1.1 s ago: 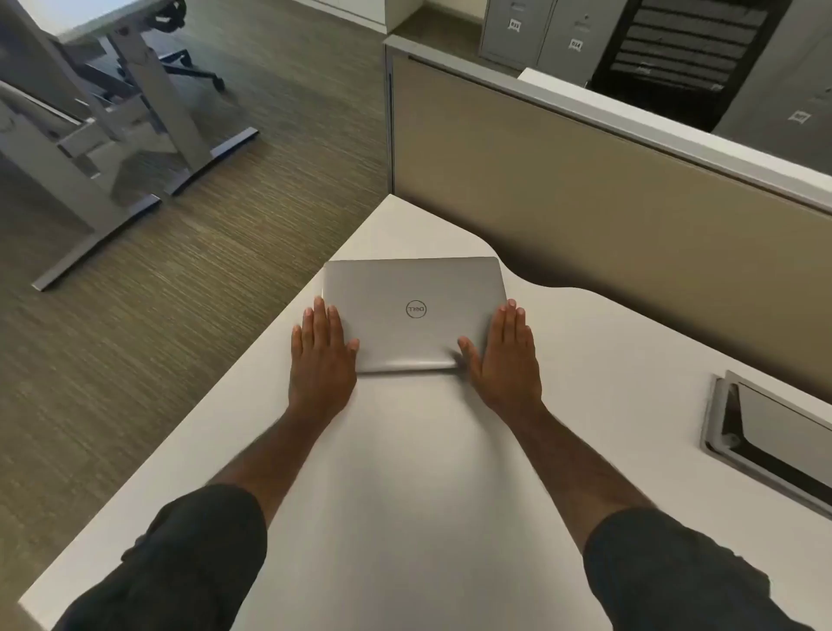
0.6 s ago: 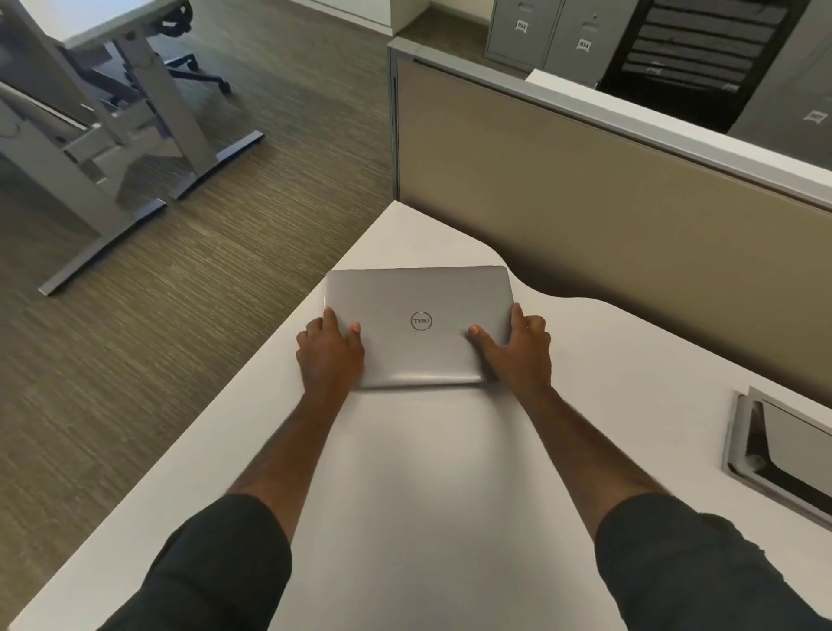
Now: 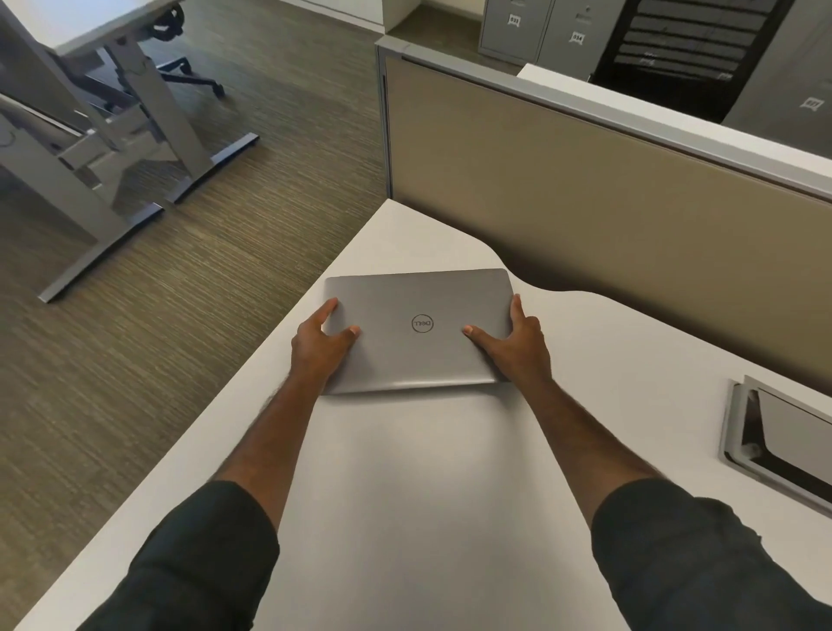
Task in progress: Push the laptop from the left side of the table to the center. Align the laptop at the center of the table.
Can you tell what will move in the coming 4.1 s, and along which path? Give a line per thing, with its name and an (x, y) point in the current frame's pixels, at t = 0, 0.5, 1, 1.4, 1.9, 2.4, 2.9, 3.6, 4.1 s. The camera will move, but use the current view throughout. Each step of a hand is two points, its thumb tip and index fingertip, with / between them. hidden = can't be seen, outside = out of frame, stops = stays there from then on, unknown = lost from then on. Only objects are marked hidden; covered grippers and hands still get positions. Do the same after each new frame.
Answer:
silver Dell laptop: (421, 328) (427, 357) (448, 434) (471, 524) (500, 629) outside outside stops
left hand: (354, 327)/(331, 299) (357, 359)/(333, 326) (372, 444)/(345, 400) (386, 526)/(356, 471) (406, 621)/(374, 553) outside/(402, 613) outside outside outside
right hand: (465, 327)/(518, 296) (474, 357)/(529, 321) (504, 443)/(563, 394) (534, 539)/(599, 478) outside/(641, 577) outside outside outside outside

